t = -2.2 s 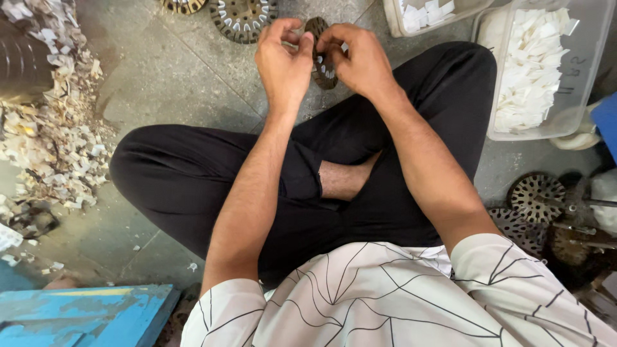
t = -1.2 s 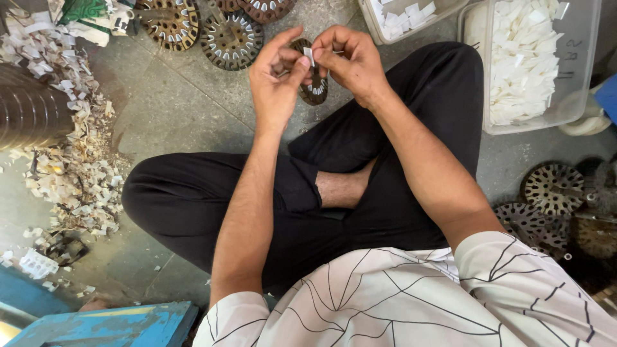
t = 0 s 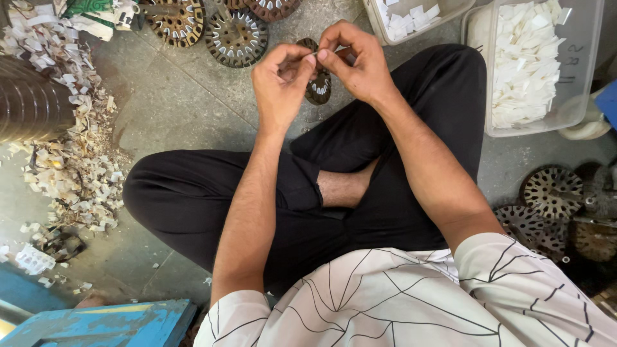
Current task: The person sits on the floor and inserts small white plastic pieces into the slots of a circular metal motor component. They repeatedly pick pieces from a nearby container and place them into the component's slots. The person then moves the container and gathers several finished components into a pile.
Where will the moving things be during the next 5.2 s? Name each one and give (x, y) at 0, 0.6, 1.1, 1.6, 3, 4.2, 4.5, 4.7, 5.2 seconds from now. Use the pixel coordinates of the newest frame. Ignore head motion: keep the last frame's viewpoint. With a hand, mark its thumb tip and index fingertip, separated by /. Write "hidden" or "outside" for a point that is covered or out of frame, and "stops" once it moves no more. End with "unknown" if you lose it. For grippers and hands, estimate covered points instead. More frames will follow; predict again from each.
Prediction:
small white plastic piece: hidden hidden hidden hidden hidden hidden (351, 68) (345, 73) (313, 62)
left hand: (311, 56)/(312, 53) (312, 66)/(309, 66) (308, 52)/(301, 65) (303, 55)/(296, 63) (293, 70)/(298, 55) (317, 69)/(316, 48) (280, 65)/(285, 39) (332, 71)/(329, 56) (307, 48)/(311, 55)
right hand: (321, 54)/(323, 49) (316, 66)/(316, 59) (327, 60)/(323, 48) (315, 67)/(314, 58) (317, 76)/(318, 68) (334, 72)/(334, 65) (356, 13)/(328, 42) (362, 9)/(323, 35) (322, 69)/(321, 56)

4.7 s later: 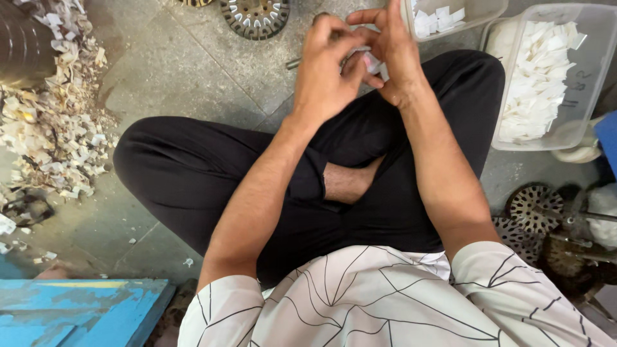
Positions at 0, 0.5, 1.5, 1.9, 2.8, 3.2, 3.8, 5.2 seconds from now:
round slotted metal stator: (333, 46) (333, 46) (333, 46) (333, 46) (340, 61) (335, 56) (335, 54) (330, 57)
small white plastic piece: (372, 64) (340, 46) (349, 36) (353, 43) (351, 39) (337, 53) hidden hidden
left hand: (360, 59)/(361, 42) (335, 30)/(337, 39) (344, 38)/(345, 37) (348, 46)/(346, 40) (336, 36)/(321, 23) (323, 42)/(324, 40) (320, 41)/(320, 38) (338, 54)/(337, 27)
right hand: outside/(354, 19) (349, 56)/(352, 40) (353, 38)/(358, 34) (356, 40)/(360, 39) (357, 44)/(359, 30) (341, 56)/(340, 46) (334, 59)/(336, 49) (357, 52)/(357, 42)

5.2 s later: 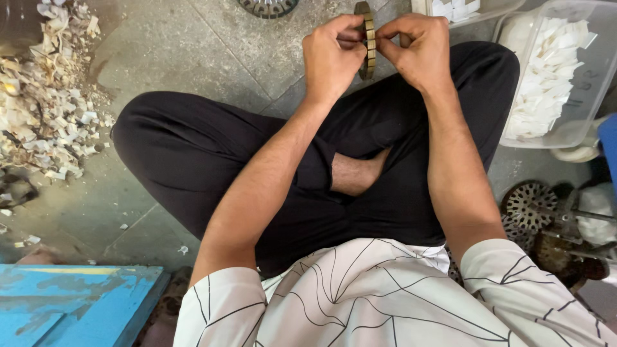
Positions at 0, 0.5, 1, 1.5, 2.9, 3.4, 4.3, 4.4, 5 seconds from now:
round slotted metal stator: (366, 40) (364, 44) (365, 43) (365, 57) stops
small white plastic piece: hidden hidden hidden (391, 53) (365, 27) (371, 26) (369, 19) (374, 21) (372, 38)
left hand: (360, 42)/(362, 13) (356, 40)/(361, 17) (355, 44)/(364, 18) (388, 64)/(394, 43) (360, 27)/(363, 16) (365, 28)/(367, 15) (367, 21)/(368, 16) (369, 27)/(369, 20) (367, 35)/(371, 33)
right hand: (379, 41)/(381, 31) (376, 45)/(378, 38) (375, 45)/(376, 39) outside/(372, 6) (402, 13)/(397, 11) (387, 18)/(386, 16) (370, 27)/(375, 20) (377, 26)/(381, 19) (374, 33)/(378, 33)

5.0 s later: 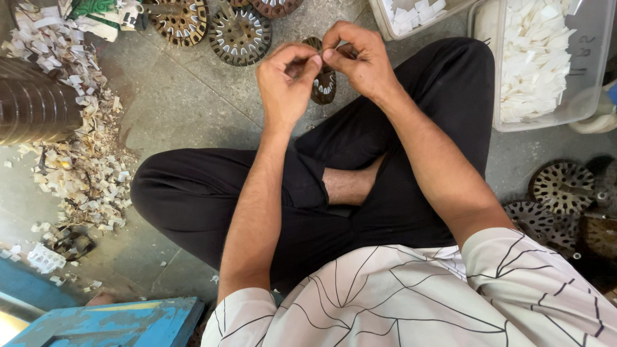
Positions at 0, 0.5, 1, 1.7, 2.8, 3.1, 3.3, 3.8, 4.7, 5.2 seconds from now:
round slotted metal stator: (320, 73) (315, 71) (314, 67) (316, 69) (333, 65) (335, 68) (336, 67) (331, 66) (314, 63) (314, 63)
small white plastic piece: (322, 58) (321, 44) (318, 54) (314, 66) hidden hidden hidden hidden hidden hidden
small white plastic piece: hidden hidden hidden hidden hidden hidden hidden hidden (343, 69) (313, 56)
left hand: (317, 57)/(319, 54) (308, 53)/(300, 39) (303, 56)/(303, 57) (299, 59)/(301, 57) (331, 66)/(328, 52) (329, 67)/(330, 52) (330, 65)/(329, 52) (322, 61)/(324, 48) (337, 66)/(335, 61) (310, 47)/(312, 40)
right hand: (324, 53)/(327, 52) (328, 47)/(325, 35) (320, 65)/(314, 57) (324, 67)/(323, 60) (349, 64)/(347, 57) (348, 69)/(348, 59) (350, 68)/(349, 58) (343, 65)/(344, 58) (355, 11)/(315, 29) (322, 57)/(324, 50)

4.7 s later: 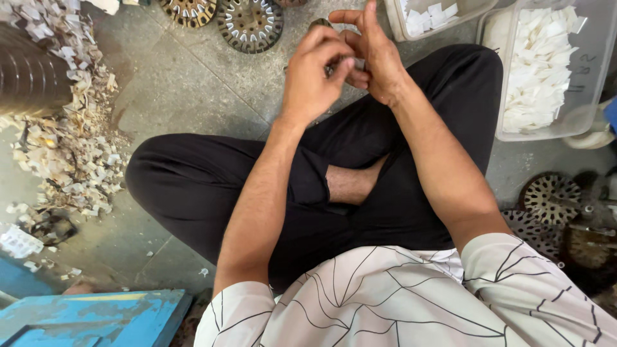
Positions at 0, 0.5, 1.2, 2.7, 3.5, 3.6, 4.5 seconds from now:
small white plastic piece: (358, 64) (327, 49) (335, 38) (337, 52) (332, 44) (330, 45) hidden
left hand: (352, 61)/(351, 55) (325, 39)/(328, 32) (329, 41)/(329, 36) (331, 51)/(332, 51) (322, 52)/(316, 46) (322, 49)/(317, 48) (309, 53)/(307, 40)
right hand: (377, 5)/(331, 21) (337, 50)/(340, 43) (340, 41)/(344, 34) (338, 51)/(343, 49) (337, 47)/(336, 35) (337, 49)/(337, 38) (328, 52)/(325, 46)

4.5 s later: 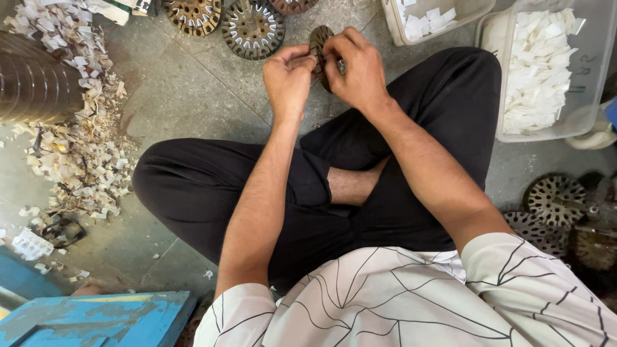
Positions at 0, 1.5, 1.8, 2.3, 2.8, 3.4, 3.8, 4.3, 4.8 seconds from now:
round slotted metal stator: (324, 60) (338, 62) (344, 62) (344, 63) (347, 61) (343, 61) (336, 59) (340, 65) (340, 65)
small white plastic piece: hidden hidden hidden hidden hidden hidden hidden (348, 51) (333, 49)
left hand: (312, 57)/(310, 44) (326, 65)/(329, 50) (337, 65)/(339, 52) (335, 59)/(336, 51) (341, 66)/(344, 48) (337, 65)/(338, 49) (319, 68)/(322, 47) (339, 55)/(338, 38) (328, 50)/(329, 37)
right hand: (331, 57)/(327, 50) (343, 64)/(343, 57) (354, 63)/(354, 56) (354, 65)/(352, 56) (363, 63)/(362, 55) (357, 63)/(355, 55) (344, 67)/(341, 59) (349, 61)/(347, 22) (342, 58)/(339, 42)

